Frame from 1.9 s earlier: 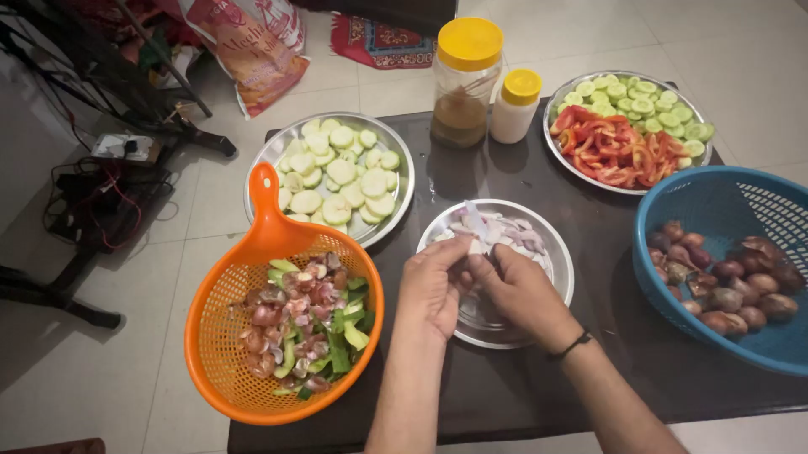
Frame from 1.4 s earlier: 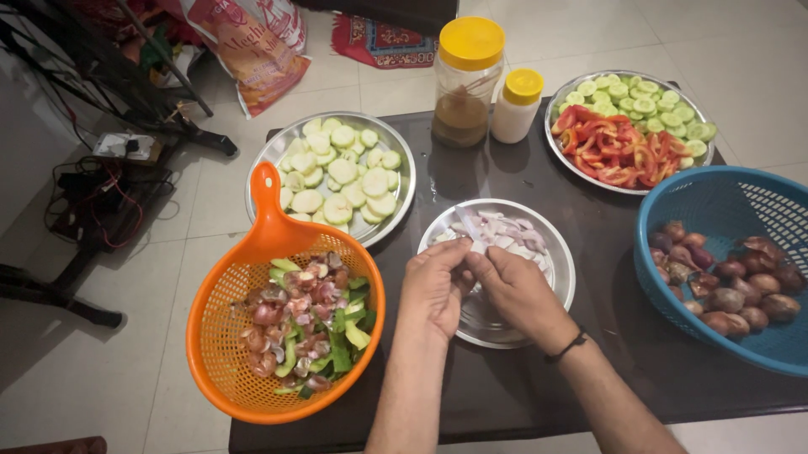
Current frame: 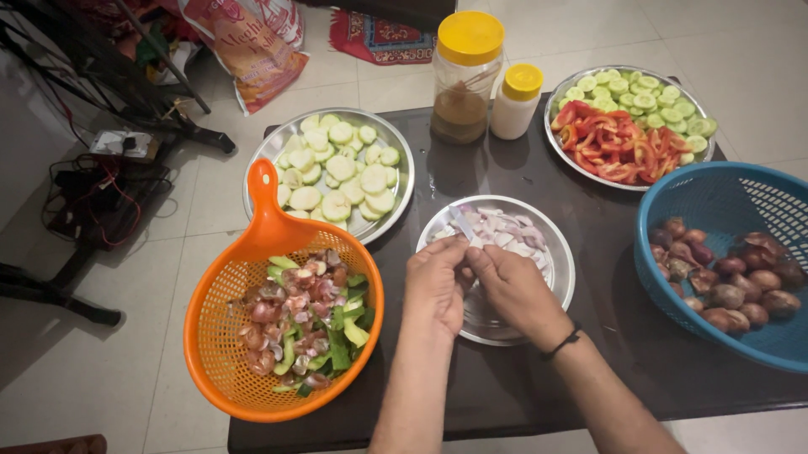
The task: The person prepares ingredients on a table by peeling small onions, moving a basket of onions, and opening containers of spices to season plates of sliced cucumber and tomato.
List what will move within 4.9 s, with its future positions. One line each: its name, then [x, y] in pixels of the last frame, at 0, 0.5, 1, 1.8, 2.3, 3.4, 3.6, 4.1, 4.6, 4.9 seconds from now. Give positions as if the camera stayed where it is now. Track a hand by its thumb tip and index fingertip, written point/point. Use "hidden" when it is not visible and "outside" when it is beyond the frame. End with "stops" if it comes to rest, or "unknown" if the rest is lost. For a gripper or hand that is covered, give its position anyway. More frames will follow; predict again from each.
red-handled knife: [475, 242] [480, 239] [493, 226] [496, 222] [466, 221] [278, 193] [271, 193] [258, 185] [223, 265] [209, 272]
orange colander of peels: [283, 314] [283, 314] [283, 314] [283, 314] [283, 314] [206, 322] [217, 313] [143, 251] [142, 294] [180, 311]
left hand: [461, 239]/[463, 236] [470, 238]/[466, 226] [480, 238]/[473, 215] [480, 239]/[477, 234] [447, 229]/[437, 201] [165, 230]/[156, 196] [166, 235]/[153, 245] [99, 300]/[94, 315] [169, 346]/[170, 343] [201, 357]/[201, 354]
right hand: [473, 252]/[480, 274] [491, 243]/[477, 276] [500, 232]/[504, 225] [499, 236]/[502, 235] [458, 236]/[458, 221] [283, 227]/[294, 220] [268, 213]/[283, 212] [250, 198]/[268, 204] [217, 282]/[228, 270] [216, 287]/[221, 275]

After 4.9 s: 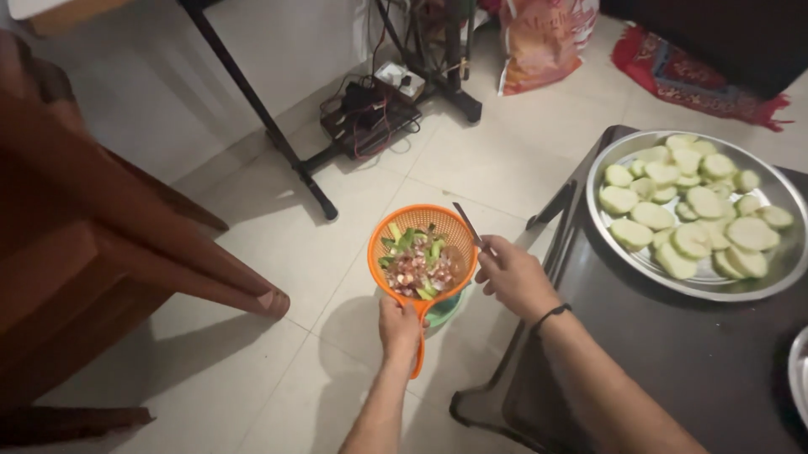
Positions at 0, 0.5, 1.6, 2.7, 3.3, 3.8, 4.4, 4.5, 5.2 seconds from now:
red-handled knife: [478, 240] [450, 237] [457, 227] [753, 285] [752, 283] [726, 272] [653, 250] [656, 252] hidden
orange colander of peels: [422, 256] [416, 279] [420, 283] [434, 284] stops
steel plate of pale gourd slices: [701, 216] [701, 216] [701, 216] [689, 223] [683, 228] [681, 228] [681, 228] [681, 228] [672, 227]
steel plate of chopped onion: [800, 376] [800, 376] [800, 376] [800, 376] [800, 376] [800, 376] [800, 376] [800, 376] outside
left hand: [409, 302]/[407, 299] [409, 319]/[409, 319] [405, 263]/[402, 260] [656, 302]/[661, 298] [597, 260]/[583, 253] [573, 236]/[567, 239] [454, 239]/[453, 224] [466, 238]/[462, 212] [670, 311]/[664, 312]
right hand: [484, 257]/[481, 247] [455, 252]/[453, 250] [467, 246]/[463, 245] [740, 304]/[751, 308] [736, 303]/[751, 306] [712, 287]/[726, 294] [648, 269]/[654, 274] [654, 274]/[653, 265] [743, 356]/[749, 349]

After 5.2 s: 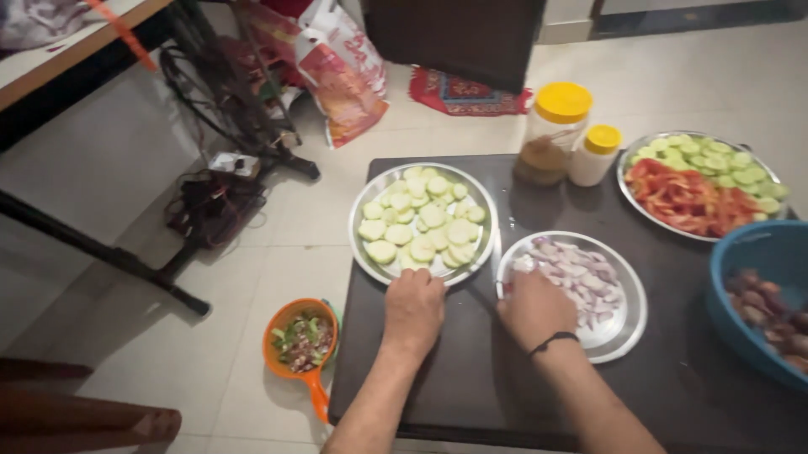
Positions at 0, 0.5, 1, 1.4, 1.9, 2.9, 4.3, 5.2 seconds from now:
red-handled knife: hidden hidden [552, 275] [676, 273] [633, 261] outside outside outside
steel plate of chopped onion: [571, 296] [564, 271] [541, 270] stops
blue basket of small onions: [770, 303] [770, 303] [770, 303] outside [768, 286] outside outside outside
left hand: [445, 290]/[440, 293] [490, 268]/[484, 268] [555, 258]/[559, 261] [721, 290]/[688, 288] [659, 274]/[645, 272] outside outside outside
right hand: [508, 300]/[512, 292] [502, 266]/[516, 267] [619, 254]/[640, 243] [801, 281]/outside outside outside outside outside

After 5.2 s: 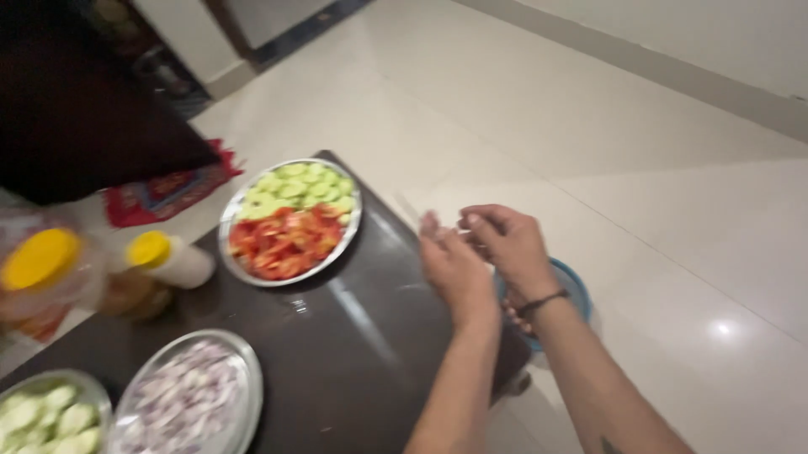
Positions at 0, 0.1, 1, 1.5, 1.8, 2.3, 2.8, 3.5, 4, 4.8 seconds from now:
red-handled knife: [433, 237] [372, 249] [265, 361] [207, 421] [220, 453] [247, 438] [165, 451] outside outside outside
steel plate of chopped onion: [187, 404] [187, 404] [187, 404] [213, 387] [222, 385] [185, 365] stops
steel plate of tomato and cucumber: [290, 222] [290, 222] [330, 261] [321, 274] [324, 275] [323, 280] [318, 276] stops
large yellow-lidded spice jar: [82, 279] [82, 279] [82, 279] [82, 279] [82, 279] [82, 279] [82, 279] [82, 279] [82, 279] [61, 279]
small white salt bottle: [181, 264] [181, 264] [181, 264] [181, 264] [181, 264] [181, 264] [181, 264] [181, 264] [181, 264] [202, 246]
small yellow bottle lid: [148, 248] [148, 248] [148, 248] [148, 248] [148, 248] [148, 248] [148, 248] [148, 248] [148, 248] [179, 228]
left hand: [446, 229]/[436, 214] [373, 239]/[368, 227] [341, 314]/[350, 304] [216, 412]/[198, 422] [224, 440]/[215, 447] [215, 404]/[217, 403] [168, 449]/[156, 440] outside [133, 388]/[119, 375] [140, 292]/[86, 280]
right hand: [473, 219]/[463, 214] [411, 230]/[406, 224] [382, 301]/[380, 297] [321, 334]/[328, 332] [325, 329]/[333, 331] [323, 333]/[329, 335] [308, 332]/[312, 323] outside [184, 352]/[194, 321] [203, 235]/[206, 193]

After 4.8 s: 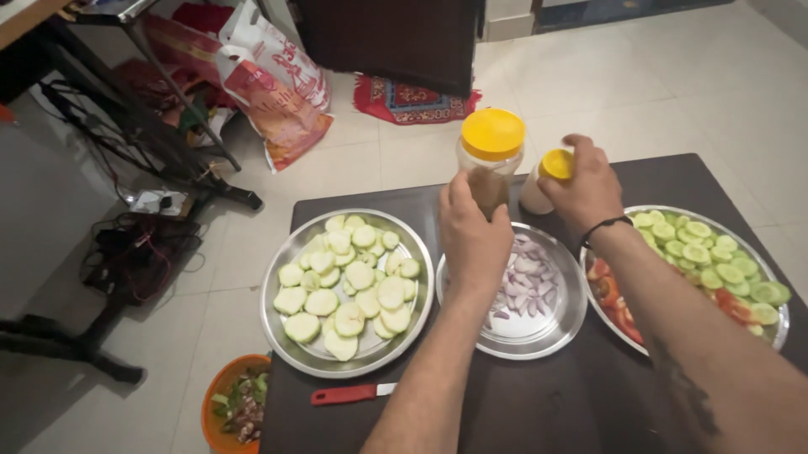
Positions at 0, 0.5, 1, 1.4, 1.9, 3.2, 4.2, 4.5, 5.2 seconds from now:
small white salt bottle: [543, 189] [518, 296] [507, 342] [512, 340] [499, 332] [446, 315] [472, 324] [475, 324] [466, 321]
small yellow bottle lid: [558, 165] [548, 279] [541, 339] [554, 354] [529, 335] [491, 387] [499, 421] stops
small orange measuring spoon: hidden hidden hidden hidden hidden [454, 312] hidden hidden [488, 329]
left hand: [505, 208]/[466, 170] [546, 317]/[505, 255] [532, 362]/[498, 298] [523, 364]/[507, 296] [506, 349]/[493, 297] [470, 331]/[437, 281] [474, 359]/[476, 295] [474, 362]/[477, 295] [483, 345]/[465, 288]
right hand: [540, 179]/[568, 141] [517, 284]/[542, 255] [530, 350]/[523, 280] [529, 358]/[527, 285] [515, 338]/[514, 297] [485, 409]/[482, 352] [474, 384]/[478, 350] [477, 379]/[486, 356] [500, 350]/[497, 330]

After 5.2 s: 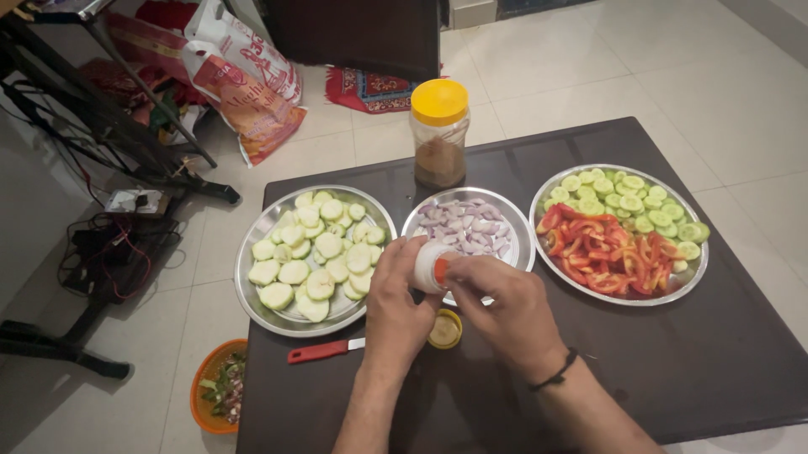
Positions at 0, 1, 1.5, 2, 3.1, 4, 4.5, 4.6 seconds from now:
small white salt bottle: [424, 266] [429, 255] [432, 256] [433, 256] [404, 257] [387, 255] stops
small orange measuring spoon: [442, 269] hidden hidden hidden [455, 245] [457, 316] [454, 308] [455, 306]
left hand: [442, 288]/[423, 237] [426, 279]/[432, 231] [425, 281]/[440, 235] [424, 280]/[438, 235] [423, 271]/[386, 234] [414, 265]/[368, 237] stops
right hand: [453, 286]/[450, 269] [465, 282]/[463, 269] [467, 286]/[463, 279] [462, 278]/[453, 273] [497, 250]/[490, 247] [488, 318]/[479, 305] stops

